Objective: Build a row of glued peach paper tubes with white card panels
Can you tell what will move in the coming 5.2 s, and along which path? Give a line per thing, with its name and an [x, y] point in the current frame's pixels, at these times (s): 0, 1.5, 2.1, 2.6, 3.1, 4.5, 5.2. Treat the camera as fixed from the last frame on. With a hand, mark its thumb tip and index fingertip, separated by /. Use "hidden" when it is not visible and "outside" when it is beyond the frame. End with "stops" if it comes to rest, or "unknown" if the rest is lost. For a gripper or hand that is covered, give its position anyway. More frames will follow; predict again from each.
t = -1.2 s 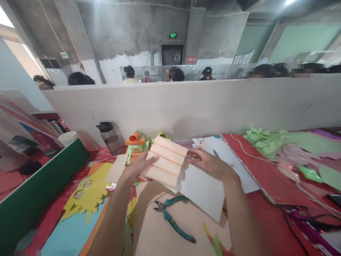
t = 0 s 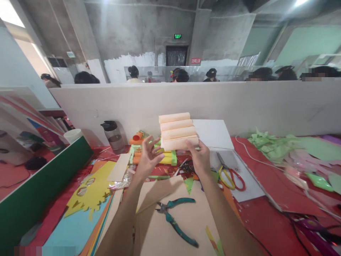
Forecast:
row of peach paper tubes: [178, 131] [174, 139] [171, 140] [173, 140] [176, 140] [164, 143] [154, 138]
white card panel: [200, 135] [195, 136] [193, 137] [194, 137] [194, 137] [188, 132] [177, 128]
left hand: [165, 155]/[154, 137] [161, 154]/[159, 156] [160, 154]/[159, 158] [159, 152]/[160, 155] [163, 154]/[162, 156] [160, 163]/[162, 156] [153, 158]/[156, 153]
right hand: [188, 142]/[187, 138] [185, 158]/[183, 152] [188, 152]/[183, 150] [188, 151]/[190, 144] [190, 149]/[193, 143] [186, 147]/[184, 138] [198, 158]/[192, 158]

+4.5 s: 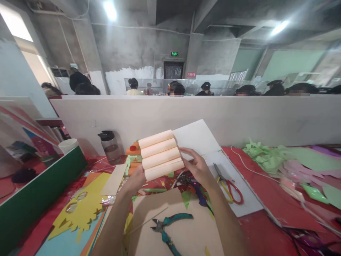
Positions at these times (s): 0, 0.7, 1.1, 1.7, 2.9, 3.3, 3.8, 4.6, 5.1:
row of peach paper tubes: [161, 154] [150, 149] [144, 151] [117, 182] [142, 194] [144, 198] stops
white card panel: [184, 144] [174, 139] [169, 139] [140, 160] [164, 184] [168, 188] stops
light green pen: [155, 191] [155, 191] [155, 191] hidden [185, 197] [187, 202] [184, 214] stops
left hand: [157, 175]/[159, 167] [149, 170]/[152, 164] [142, 174]/[145, 169] [122, 205]/[125, 200] [133, 221]/[136, 214] [136, 222]/[139, 209] [140, 222]/[142, 207] [139, 223]/[141, 210] [140, 224]/[142, 214]
right hand: [182, 158]/[180, 149] [194, 169]/[189, 170] [169, 195]/[165, 194] [151, 188]/[147, 189] [188, 209]/[180, 214] [181, 206]/[175, 205] [176, 217]/[173, 214] [176, 215]/[173, 214] [177, 218]/[173, 216]

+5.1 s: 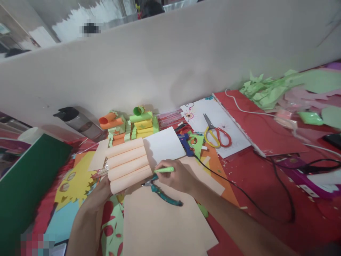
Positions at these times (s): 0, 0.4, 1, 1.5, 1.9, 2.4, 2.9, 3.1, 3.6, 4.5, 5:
row of peach paper tubes: [129, 166] [128, 166] [119, 164] [99, 158] [103, 156] [107, 156] [113, 156] [105, 157] [102, 157] [107, 158] [99, 160]
white card panel: [153, 151] [152, 151] [144, 145] [119, 133] [121, 129] [120, 127] [123, 129] [113, 128] [108, 127] [115, 126] [103, 126]
light green pen: [165, 170] [164, 168] [172, 167] [177, 165] [176, 163] [151, 176] [148, 176] [154, 164] [149, 171] [150, 169] [158, 152]
left hand: [126, 188]/[130, 178] [125, 186]/[128, 176] [118, 184]/[114, 186] [109, 176]/[112, 169] [115, 181]/[119, 169] [117, 176]/[122, 162] [122, 175]/[125, 161] [118, 171]/[120, 162] [117, 172]/[117, 161] [123, 175]/[121, 161] [120, 176]/[117, 162]
right hand: [160, 175]/[156, 175] [159, 174]/[156, 174] [164, 170]/[157, 167] [175, 164]/[163, 164] [168, 168]/[165, 168] [130, 185]/[137, 179] [129, 184]/[136, 178] [141, 167]/[139, 163] [133, 177]/[132, 175] [137, 178]/[133, 175] [154, 160]/[153, 161]

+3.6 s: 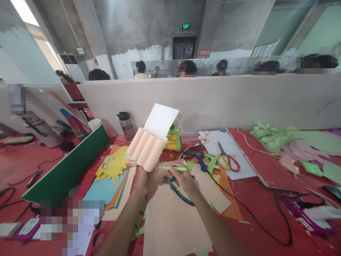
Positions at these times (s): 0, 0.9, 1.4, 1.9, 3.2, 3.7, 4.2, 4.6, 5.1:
row of peach paper tubes: [145, 149] [150, 150] [146, 149] [146, 148] hidden [161, 153] [163, 155] [162, 151] [128, 151]
white card panel: [155, 131] [162, 131] [156, 129] [157, 130] [182, 142] [183, 142] [182, 143] [184, 143] [202, 140]
light green pen: [176, 169] [177, 168] [179, 160] [178, 158] hidden hidden hidden hidden [179, 166]
right hand: [169, 166]/[165, 167] [171, 168]/[167, 166] [176, 164]/[175, 165] [175, 163]/[175, 165] [190, 155]/[186, 159] [188, 156]/[187, 163] [188, 155]/[186, 160] [189, 155]/[187, 160] [206, 150]/[205, 155]

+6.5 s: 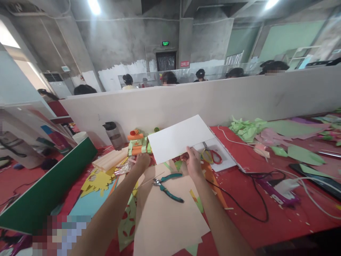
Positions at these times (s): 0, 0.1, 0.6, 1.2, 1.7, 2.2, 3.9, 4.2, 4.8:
white card panel: [181, 139] [181, 139] [180, 140] [176, 140] [174, 141] [172, 142] stops
left hand: [152, 156]/[151, 154] [154, 153]/[151, 150] [150, 159]/[150, 158] [152, 162]/[150, 164] [150, 164]/[148, 164] [151, 164]/[148, 165] [151, 163]/[152, 162] stops
right hand: [186, 146]/[186, 152] [186, 146]/[186, 152] [184, 147]/[184, 152] [179, 149]/[180, 153] [178, 150]/[179, 152] [177, 150]/[178, 154] unknown

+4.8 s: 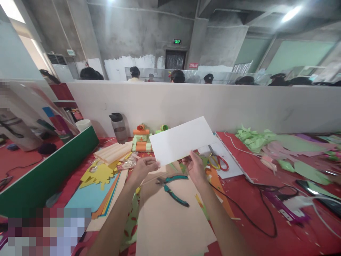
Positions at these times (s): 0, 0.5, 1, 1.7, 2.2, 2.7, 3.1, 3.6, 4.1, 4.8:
white card panel: [182, 142] [176, 135] [175, 135] [175, 136] [174, 136] [178, 143] [190, 150] [191, 155] [191, 156] [181, 141]
light green pen: [174, 166] [174, 166] [174, 166] [160, 167] [163, 170] [181, 166] [179, 166] [179, 163] [181, 162] [198, 161]
left hand: [160, 163]/[159, 162] [156, 159]/[155, 157] [155, 159]/[155, 158] [156, 160]/[154, 158] [155, 159]/[153, 158] [159, 163]/[156, 163] [165, 170]/[163, 169] [168, 173]/[166, 172] [169, 174]/[166, 173] [162, 163]/[160, 162]
right hand: [190, 151]/[187, 153] [172, 169]/[170, 165] [172, 168]/[170, 161] [166, 168]/[165, 166] [171, 171]/[168, 171] [176, 171]/[176, 172] [172, 166]/[170, 166] [170, 166]/[167, 166] [172, 166]/[169, 166] [189, 155]/[185, 153]

